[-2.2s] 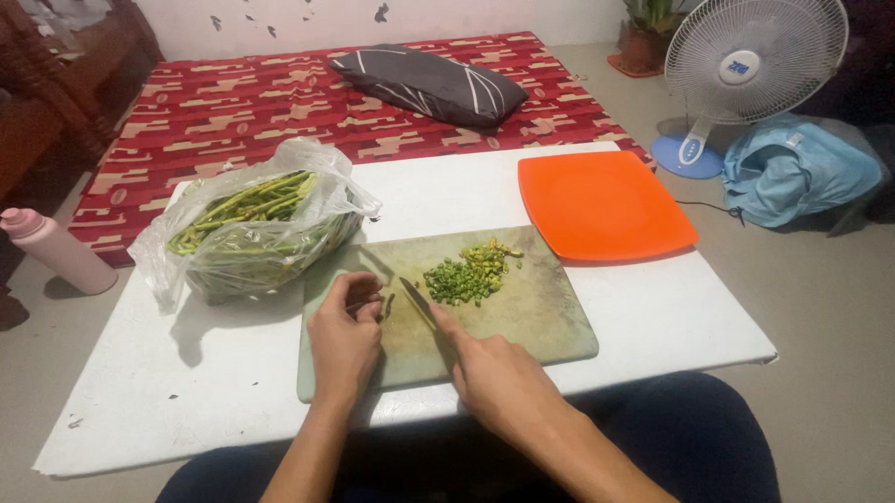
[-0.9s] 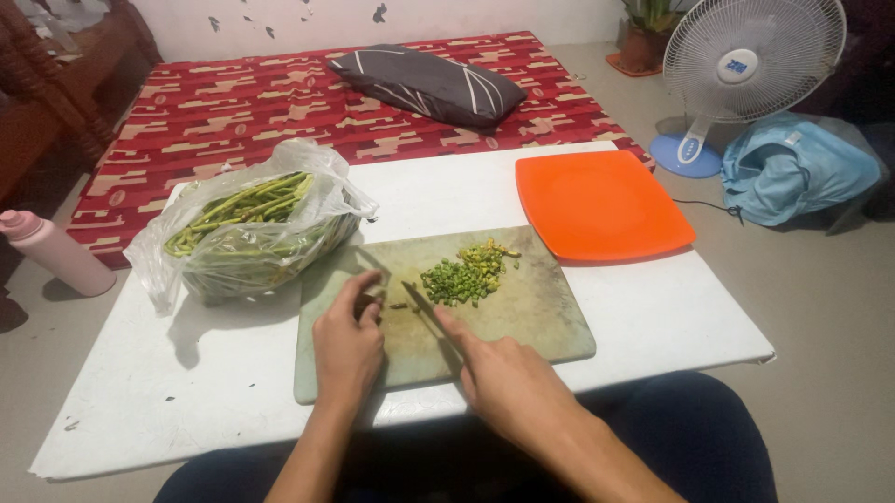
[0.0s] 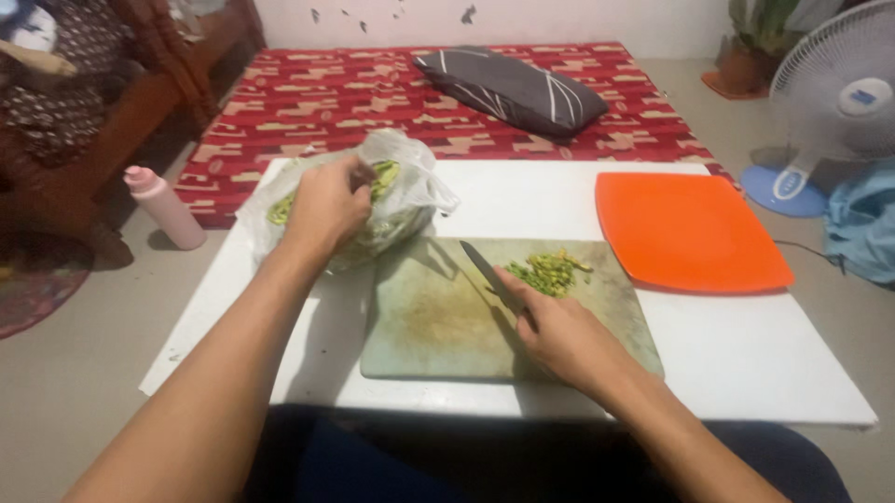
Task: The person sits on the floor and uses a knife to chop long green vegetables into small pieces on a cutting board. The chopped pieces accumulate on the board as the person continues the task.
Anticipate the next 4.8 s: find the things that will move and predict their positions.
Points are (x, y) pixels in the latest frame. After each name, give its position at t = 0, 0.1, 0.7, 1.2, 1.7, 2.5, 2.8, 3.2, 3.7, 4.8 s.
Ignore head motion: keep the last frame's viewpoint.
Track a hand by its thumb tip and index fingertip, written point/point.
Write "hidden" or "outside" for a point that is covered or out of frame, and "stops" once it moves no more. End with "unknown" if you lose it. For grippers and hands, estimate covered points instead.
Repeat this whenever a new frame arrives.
kitchen knife with yellow handle: (499, 285) (493, 264) (455, 226) (515, 169) (530, 233) (577, 261) (553, 284) (528, 312) (511, 314) (513, 320)
long green vegetable stalk: hidden hidden hidden (438, 161) (460, 125) (348, 196) (383, 241) (431, 303) (427, 310) (422, 314)
left hand: (362, 191)/(370, 180) (345, 205)/(357, 200) (350, 201)/(355, 176) (449, 168)/(458, 148) (388, 94)/(386, 71) (354, 186)/(344, 175) (468, 281)/(470, 264) (480, 307)/(477, 302) (495, 308)/(488, 302) (486, 296)/(481, 293)
right hand: (521, 318)/(498, 261) (511, 287)/(489, 238) (468, 240)/(447, 196) (474, 196)/(469, 152) (508, 239)/(500, 262) (549, 263)/(540, 257) (545, 292)/(542, 254) (548, 341)/(534, 297) (533, 353)/(519, 295) (549, 379)/(527, 306)

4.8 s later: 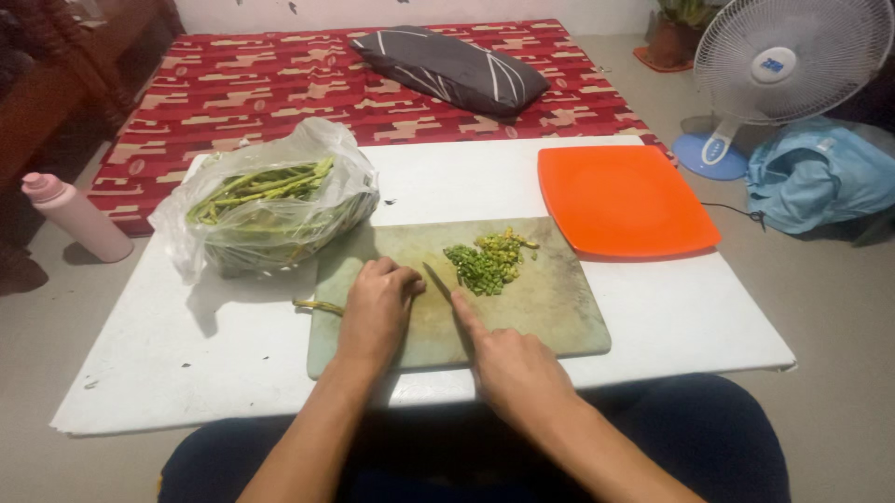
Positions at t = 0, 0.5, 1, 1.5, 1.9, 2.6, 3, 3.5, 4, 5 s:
right hand: (492, 357)/(465, 288) (472, 341)/(454, 279) (471, 341)/(452, 279) (483, 353)/(455, 289) (490, 336)/(470, 276) (477, 347)/(453, 283) (479, 360)/(462, 294) (483, 361)/(454, 294) (474, 345)/(452, 281) (482, 361)/(453, 291)

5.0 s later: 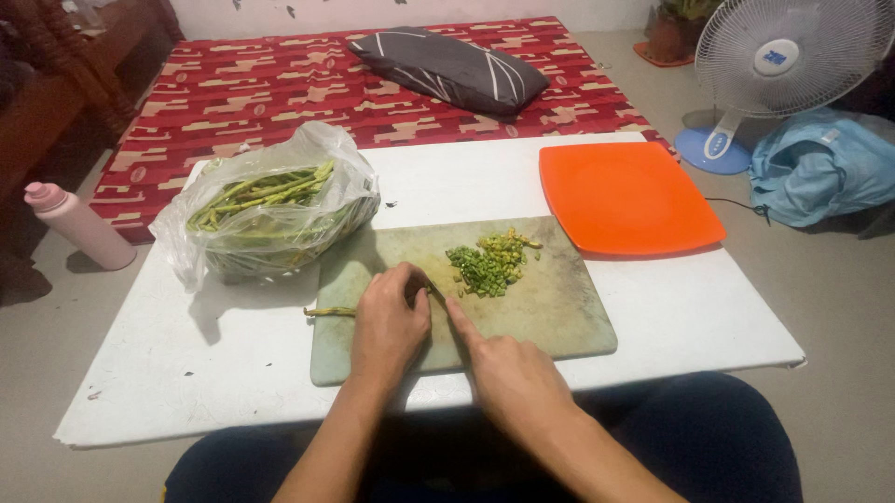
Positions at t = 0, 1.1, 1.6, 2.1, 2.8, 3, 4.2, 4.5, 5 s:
kitchen knife with yellow handle: (449, 309) (448, 306) (469, 303) (449, 308) (467, 304) (468, 303) (443, 306) (469, 304) (449, 307)
right hand: (490, 366)/(459, 295) (475, 354)/(454, 290) (504, 356)/(479, 290) (476, 356)/(454, 291) (500, 355)/(473, 290) (500, 349)/(476, 284) (473, 355)/(450, 293) (498, 354)/(474, 288) (476, 359)/(459, 292)

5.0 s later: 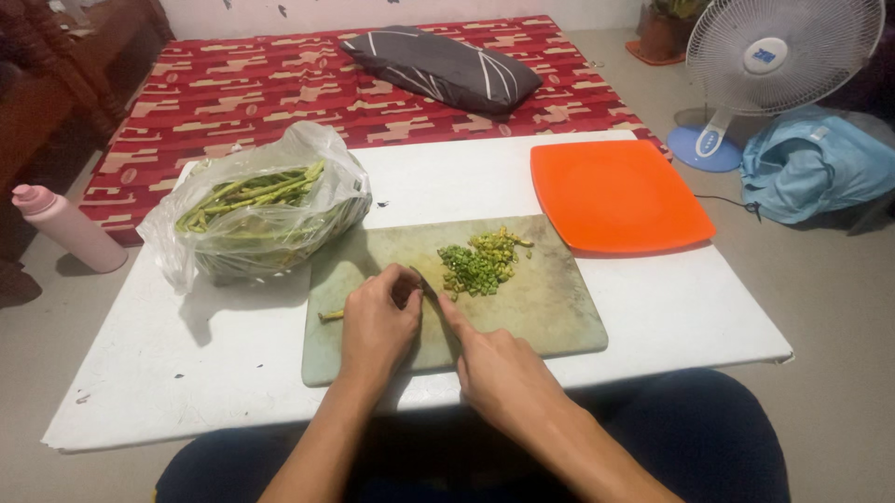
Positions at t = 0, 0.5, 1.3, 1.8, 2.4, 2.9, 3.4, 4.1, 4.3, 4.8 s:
left hand: (419, 291)/(416, 283) (418, 290)/(413, 282) (414, 294)/(413, 280) (414, 290)/(406, 276) (393, 290)/(391, 274) (405, 294)/(398, 277) (405, 289)/(398, 278) (405, 293)/(408, 279) (407, 291)/(404, 273) (398, 299)/(399, 292)

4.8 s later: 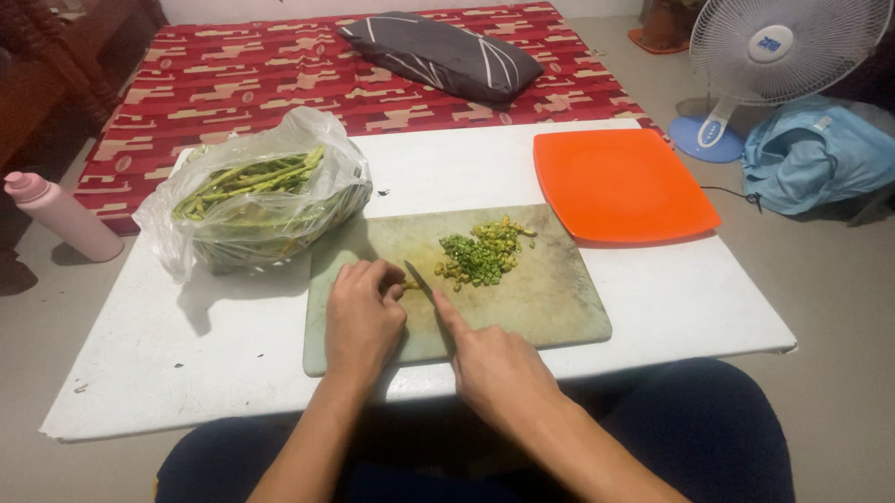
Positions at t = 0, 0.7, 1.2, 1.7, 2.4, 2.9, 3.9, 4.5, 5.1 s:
kitchen knife with yellow handle: (435, 300) (459, 288) (426, 300) (425, 299) (427, 290) (431, 300) (439, 291) (429, 297) (431, 298)
left hand: (397, 288)/(399, 282) (382, 287)/(394, 270) (389, 286)/(393, 264) (390, 287)/(391, 266) (400, 284)/(398, 267) stops
right hand: (467, 355)/(446, 287) (486, 338)/(466, 271) (454, 347)/(430, 281) (467, 350)/(432, 282) (458, 338)/(433, 269) (459, 333)/(430, 278) (467, 338)/(446, 269) (461, 343)/(434, 279) (463, 342)/(435, 280)

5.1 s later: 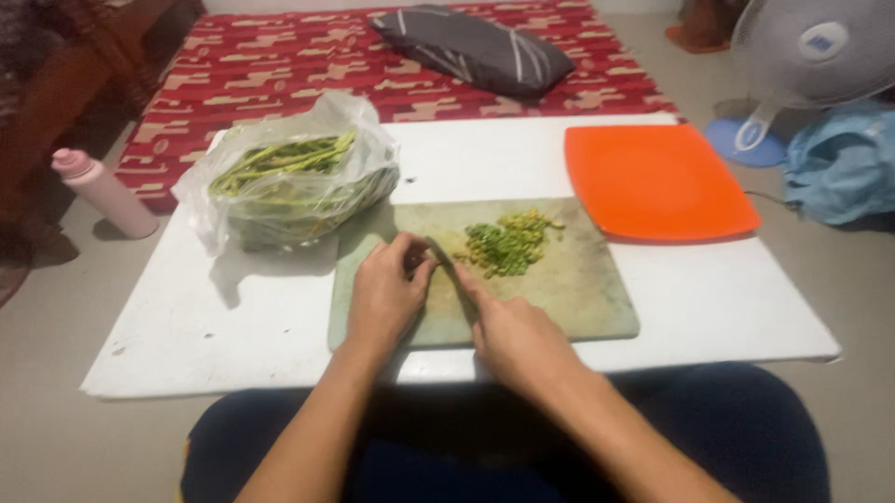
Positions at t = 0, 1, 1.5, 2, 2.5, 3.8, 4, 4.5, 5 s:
kitchen knife with yellow handle: (456, 278) (451, 278) (480, 275) (447, 278) (445, 277) (447, 272) (453, 281) (449, 278) (459, 277)
right hand: (485, 322)/(461, 260) (479, 316)/(451, 256) (509, 327)/(489, 262) (475, 325)/(454, 261) (473, 317)/(447, 258) (475, 317)/(452, 254) (479, 333)/(459, 266) (484, 330)/(455, 267) (482, 323)/(466, 260)

